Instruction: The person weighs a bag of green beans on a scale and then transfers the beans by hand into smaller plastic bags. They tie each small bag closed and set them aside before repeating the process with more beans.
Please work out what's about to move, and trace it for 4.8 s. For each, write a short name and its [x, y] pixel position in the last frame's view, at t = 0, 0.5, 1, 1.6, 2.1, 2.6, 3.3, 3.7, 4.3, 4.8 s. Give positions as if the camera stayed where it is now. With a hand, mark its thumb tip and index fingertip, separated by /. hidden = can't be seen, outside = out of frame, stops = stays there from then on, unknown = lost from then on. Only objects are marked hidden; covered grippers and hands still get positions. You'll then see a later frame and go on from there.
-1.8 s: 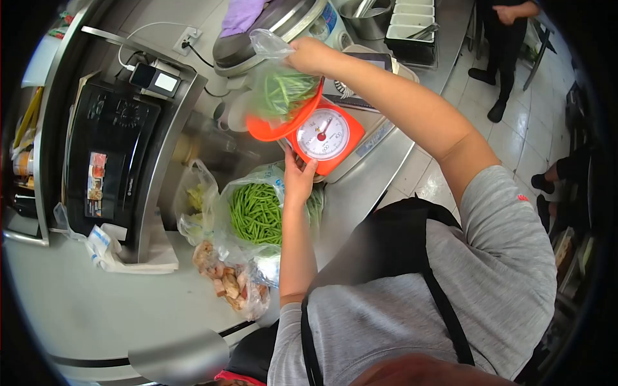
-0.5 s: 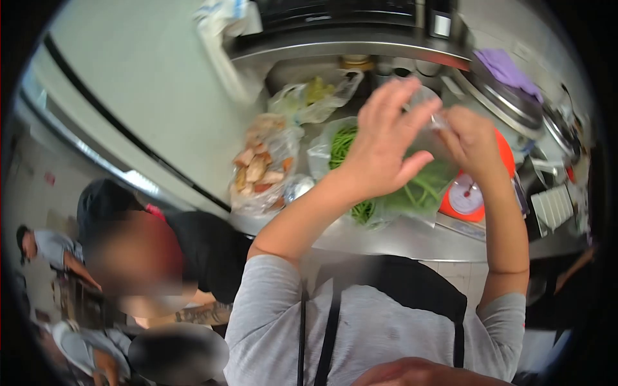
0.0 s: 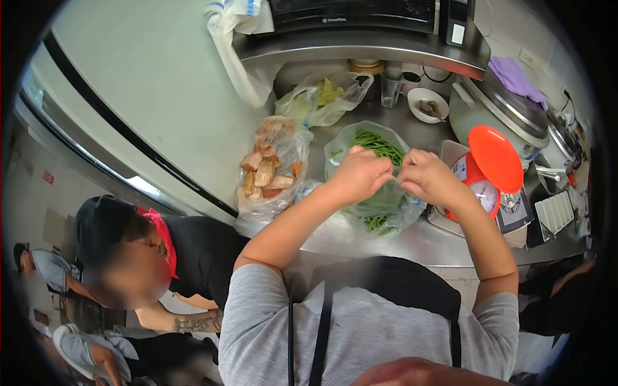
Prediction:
small clear bag of green beans: [379, 198] [381, 195] [377, 172] [358, 199] [387, 218] [397, 245] [426, 212] [412, 238] [439, 220] [438, 264]
left hand: [388, 177]/[384, 174] [348, 176]/[345, 169] [352, 154]/[344, 155] [391, 220]/[383, 188] [387, 203]/[390, 192] [405, 220]/[408, 214] [400, 176]/[408, 194] [420, 212]/[411, 208] [414, 198]/[417, 208] [448, 227]/[443, 236]
right hand: [407, 187]/[405, 181] [414, 171]/[417, 167] [407, 156]/[411, 145] [357, 189]/[355, 180] [382, 210]/[391, 175] [403, 210]/[393, 209] [422, 236]/[442, 201] [417, 214]/[393, 215] [440, 236]/[421, 231] [457, 238]/[447, 217]

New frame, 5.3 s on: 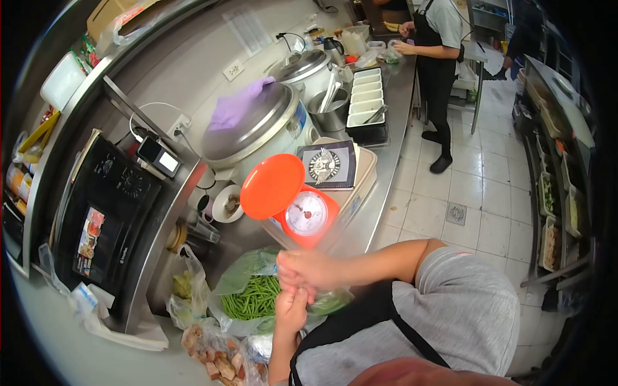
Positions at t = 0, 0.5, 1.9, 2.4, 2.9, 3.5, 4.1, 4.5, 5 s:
small clear bag of green beans: [323, 300] [302, 305] [225, 313] [283, 355] [458, 240] [485, 155] [448, 73] [443, 49] [438, 40]
left hand: [301, 287]/[310, 292] [284, 291]/[288, 293] [231, 340]/[233, 340] [265, 344]/[264, 347] [450, 231]/[445, 229] [477, 143]/[474, 140] [442, 66]/[439, 65] [434, 44]/[433, 43] [425, 35]/[424, 34]
right hand: [279, 251]/[293, 277] [293, 282]/[294, 275] [240, 341]/[246, 338] [269, 351]/[275, 344] [443, 226]/[433, 230] [473, 135]/[472, 138] [438, 64]/[439, 67] [434, 41]/[434, 43] [431, 36]/[429, 34]

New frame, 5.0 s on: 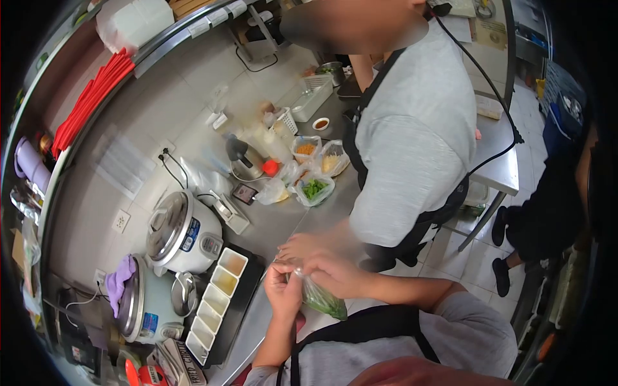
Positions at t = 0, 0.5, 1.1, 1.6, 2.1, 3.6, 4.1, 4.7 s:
small clear bag of green beans: [323, 299] [291, 332] outside outside outside outside outside outside
left hand: [301, 268]/[293, 271] [274, 308]/[264, 305] [195, 374]/[191, 375] [204, 379]/[201, 376] outside outside outside outside
right hand: [314, 277]/[309, 273] [274, 309]/[273, 306] [194, 377]/[188, 375] [188, 382]/[188, 382] outside outside outside outside

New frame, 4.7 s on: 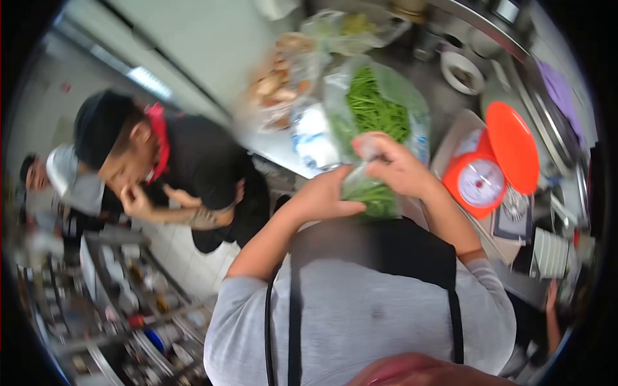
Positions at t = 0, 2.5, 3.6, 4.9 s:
small clear bag of green beans: [370, 193] hidden hidden [436, 85]

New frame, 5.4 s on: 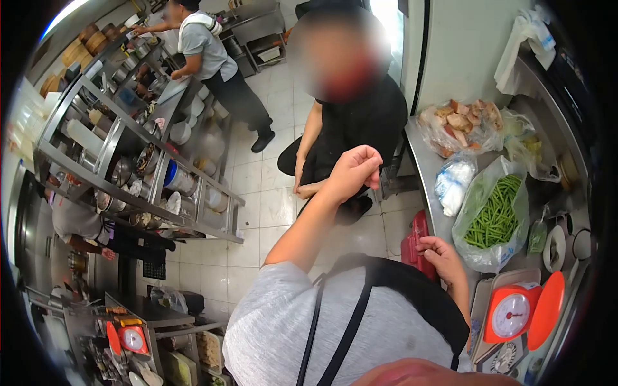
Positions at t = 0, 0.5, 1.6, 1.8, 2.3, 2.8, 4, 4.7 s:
left hand: [378, 160]/[379, 163] [434, 158]/[430, 167] [451, 203]/[460, 198] [450, 207]/[462, 191] [452, 204]/[455, 201] [450, 195]/[456, 184] [444, 193]/[452, 186] [446, 188]/[442, 189]
right hand: [424, 254]/[420, 242] [463, 240]/[460, 229] [483, 231]/[485, 228] [478, 244]/[481, 240] [478, 291]/[483, 284] [453, 253]/[453, 244] [466, 190]/[467, 192] [452, 201]/[456, 191]

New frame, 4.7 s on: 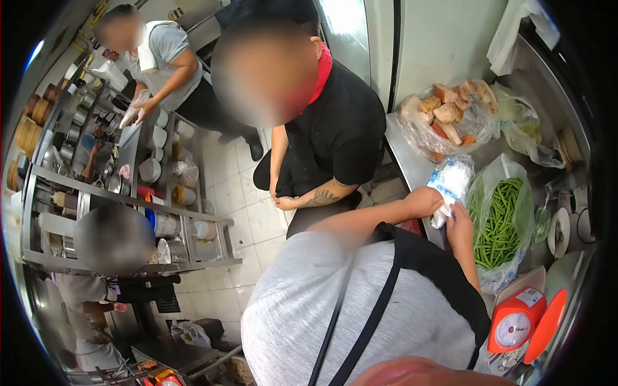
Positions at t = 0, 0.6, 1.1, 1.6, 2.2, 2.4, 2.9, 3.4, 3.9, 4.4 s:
left hand: [441, 204]/[437, 204] [444, 206]/[441, 205] [441, 208]/[439, 206] [443, 217]/[440, 213] [442, 216]/[439, 212] [445, 216]/[441, 211] [447, 212]/[440, 209] [447, 212]/[444, 211] [444, 208]/[443, 210] [445, 202]/[443, 204]
right hand: [449, 218]/[453, 205] [454, 215]/[456, 215] [454, 218]/[456, 218] [451, 221]/[455, 222] [452, 221]/[457, 221] [456, 218]/[460, 219] [457, 219]/[457, 213] [449, 220]/[453, 211] [451, 220]/[453, 221] [433, 226]/[445, 213]

